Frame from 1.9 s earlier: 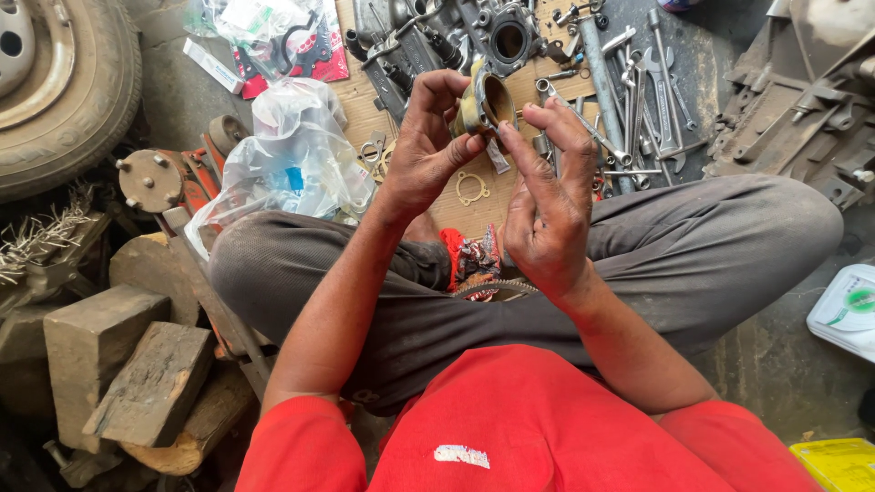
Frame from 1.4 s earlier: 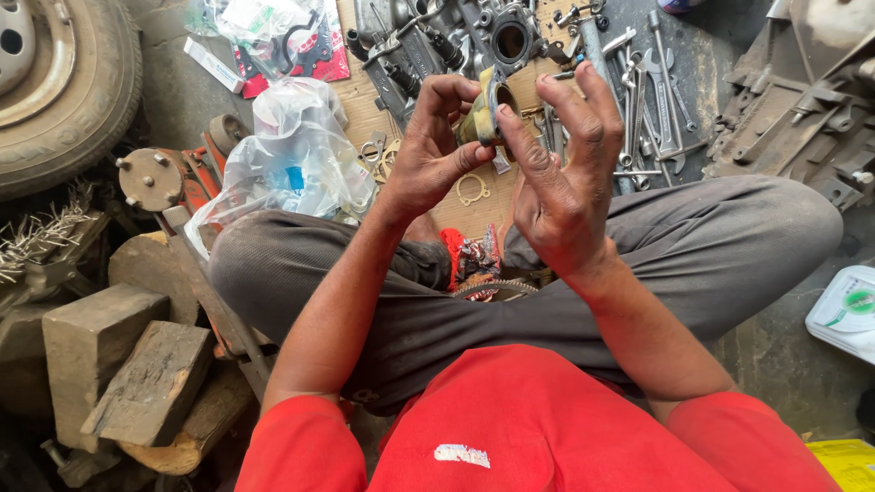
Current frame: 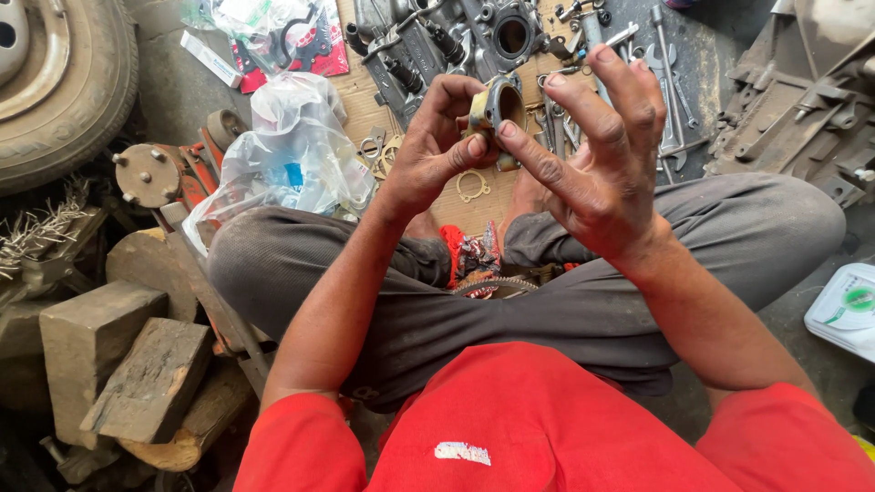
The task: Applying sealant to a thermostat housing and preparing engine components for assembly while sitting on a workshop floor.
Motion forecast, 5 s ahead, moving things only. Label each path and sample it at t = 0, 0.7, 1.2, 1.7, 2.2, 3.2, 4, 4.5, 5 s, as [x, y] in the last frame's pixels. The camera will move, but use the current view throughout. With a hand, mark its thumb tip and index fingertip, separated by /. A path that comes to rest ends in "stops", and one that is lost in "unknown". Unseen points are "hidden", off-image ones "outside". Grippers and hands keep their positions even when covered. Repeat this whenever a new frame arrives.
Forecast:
left hand: [482, 144]/[484, 95] [480, 143]/[489, 102] [471, 135]/[485, 106] [461, 123]/[482, 114] [455, 120]/[481, 98] [474, 135]/[463, 79] [498, 142]/[463, 93] [496, 149]/[463, 98] [493, 148]/[456, 96]
right hand: [526, 156]/[505, 133] [523, 124]/[503, 101] [534, 137]/[500, 136] [555, 139]/[521, 135] [565, 147]/[530, 129] [539, 197]/[519, 140] [537, 165]/[532, 116] [576, 158]/[550, 104] [569, 166]/[535, 124]

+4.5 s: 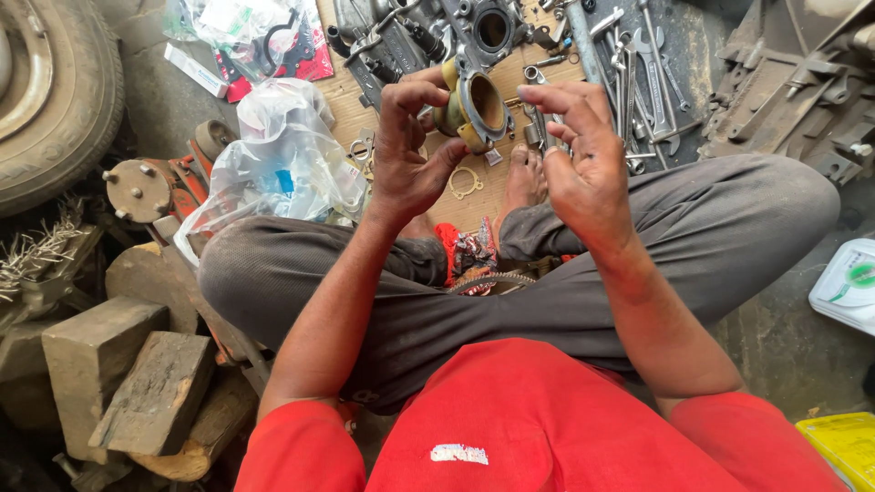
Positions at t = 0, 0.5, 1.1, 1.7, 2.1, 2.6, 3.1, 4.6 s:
metal thermostat housing: [473, 105] [469, 104] [472, 121] [473, 124] [473, 123] [490, 143] [488, 140] [477, 124]
left hand: [477, 145]/[439, 95] [474, 144]/[433, 94] [482, 156]/[427, 100] [478, 154]/[433, 110] [477, 152]/[435, 111] [489, 162]/[454, 129] [486, 156]/[457, 128] [479, 153]/[443, 113]
right hand: [558, 150]/[527, 97] [551, 158]/[512, 118] [551, 167]/[525, 128] [542, 182]/[508, 157] [547, 193]/[512, 163] [547, 151]/[500, 101] [526, 171]/[479, 132] [567, 183]/[512, 155]

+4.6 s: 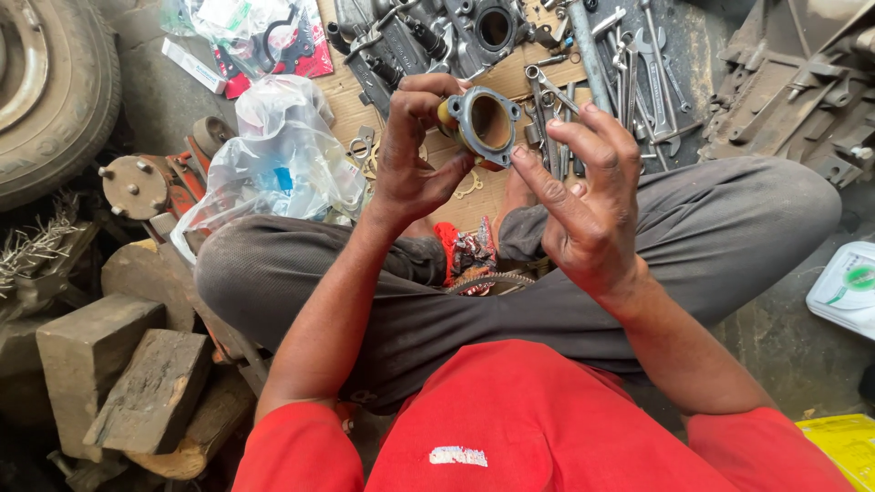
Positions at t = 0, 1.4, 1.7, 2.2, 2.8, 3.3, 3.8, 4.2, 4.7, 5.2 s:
metal thermostat housing: [480, 123] [517, 184] [509, 182] [490, 169] [486, 170] [489, 170] [460, 149] [375, 87] [402, 109] [412, 111]
left hand: [482, 152]/[446, 111] [493, 210]/[493, 157] [487, 211]/[486, 153] [478, 199]/[471, 139] [467, 202]/[474, 139] [474, 210]/[476, 139] [454, 192]/[458, 122] [364, 134]/[386, 75] [395, 150]/[410, 90] [410, 153]/[414, 83]
right hand: [570, 183]/[515, 154] [618, 162]/[523, 136] [595, 177]/[517, 133] [629, 183]/[525, 142] [652, 137]/[535, 143] [585, 176]/[526, 135] [568, 200]/[511, 132] [477, 159]/[478, 145] [468, 191]/[443, 166] [468, 198]/[438, 166]

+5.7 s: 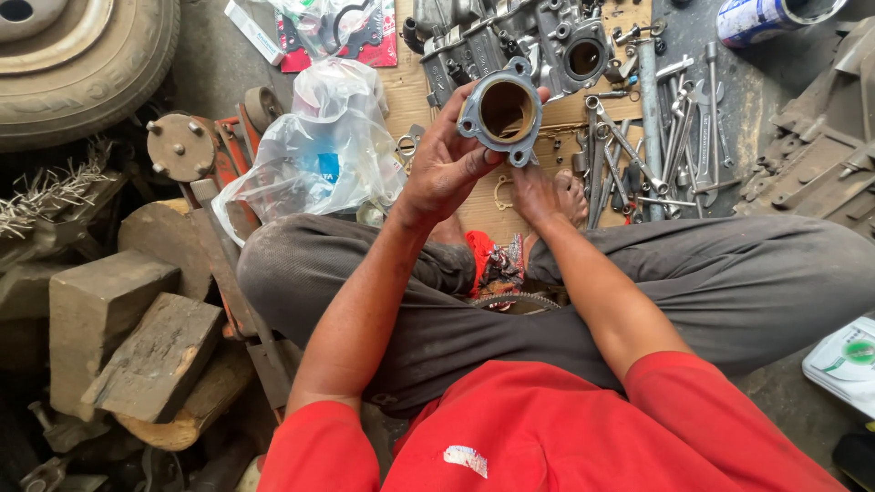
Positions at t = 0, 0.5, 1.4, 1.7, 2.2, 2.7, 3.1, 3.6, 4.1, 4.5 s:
metal thermostat housing: [503, 112] [510, 114] [542, 156] [545, 162] [549, 176] [550, 179] [550, 177] [552, 187] stops
tan three-hole gasket: [506, 193] [512, 187] [564, 173] [560, 175] [573, 195] [576, 196] [566, 187] [576, 201] stops
left hand: [497, 158]/[505, 80] [506, 152]/[505, 84] [528, 189]/[543, 129] [527, 194]/[547, 134] [533, 204]/[551, 138] [531, 208]/[557, 146] [531, 207]/[555, 147] [534, 211]/[563, 157] stops
right hand: [517, 182]/[514, 161] [517, 181]/[530, 138] [588, 155]/[606, 87] [593, 193]/[634, 100] [559, 236]/[551, 144] [556, 240]/[558, 137] [609, 172]/[632, 102] [579, 162]/[586, 102] [561, 168]/[570, 102] [545, 177]/[563, 97]

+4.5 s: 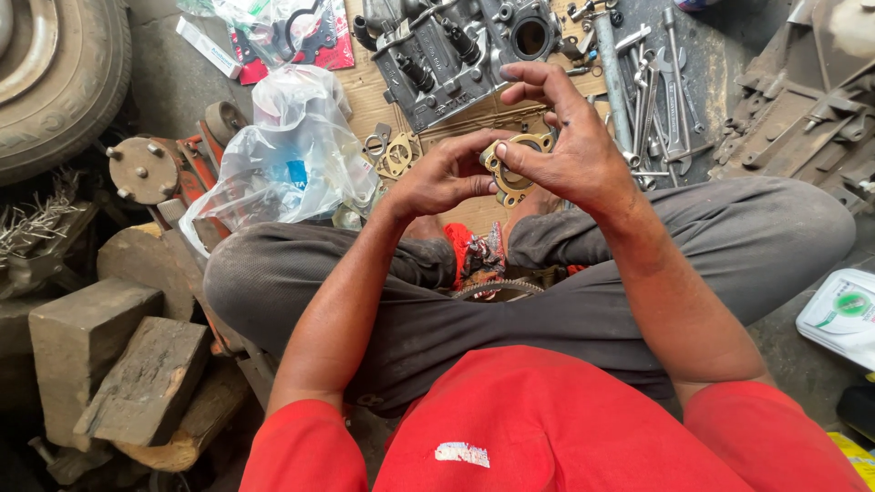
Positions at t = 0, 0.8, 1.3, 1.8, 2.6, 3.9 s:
metal thermostat housing: [514, 167] [504, 153] [504, 148] [496, 156] [459, 163] [442, 109]
tan three-hole gasket: [515, 168] [509, 153] [508, 148] [499, 156] [462, 162] [444, 109]
small silver sealant tube: hidden hidden hidden hidden [503, 152] [512, 173]
left hand: [501, 190]/[518, 138] [494, 181]/[508, 124] [497, 176]/[504, 117] [492, 179]/[499, 128] [460, 178]/[452, 147] [436, 142]/[429, 82]
right hand: [500, 154]/[508, 74] [493, 190]/[534, 102] [492, 177]/[539, 96] [584, 120]/[644, 64] [532, 144]/[539, 125] [516, 172]/[507, 129]

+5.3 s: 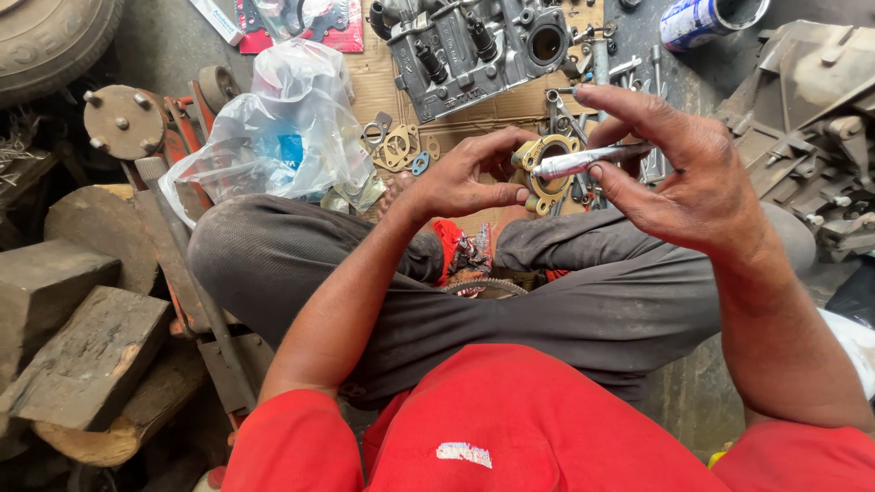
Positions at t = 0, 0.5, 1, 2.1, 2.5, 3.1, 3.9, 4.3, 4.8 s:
metal thermostat housing: [548, 169] [548, 172] [549, 178] [543, 172] [543, 165] [543, 158] [548, 155] [525, 136] [457, 88]
tan three-hole gasket: [552, 169] [552, 172] [553, 178] [548, 173] [547, 165] [547, 157] [554, 154] [529, 136] [459, 86]
small silver sealant tube: [581, 161] [581, 162] [587, 145] [620, 139] [621, 148] [612, 165] [588, 176] [634, 149] [484, 177]
left hand: [528, 201]/[544, 144] [529, 203]/[546, 147] [529, 204]/[545, 151] [524, 203]/[544, 147] [524, 199]/[541, 142] [524, 193]/[538, 137] [531, 192]/[542, 137] [514, 178]/[525, 120] [447, 136]/[449, 72]
right hand: [596, 168]/[588, 90] [599, 170]/[589, 93] [607, 153]/[598, 78] [639, 145]/[637, 78] [638, 156]/[632, 82] [632, 173]/[619, 104] [609, 183]/[588, 115] [645, 153]/[669, 92] [486, 186]/[498, 165]

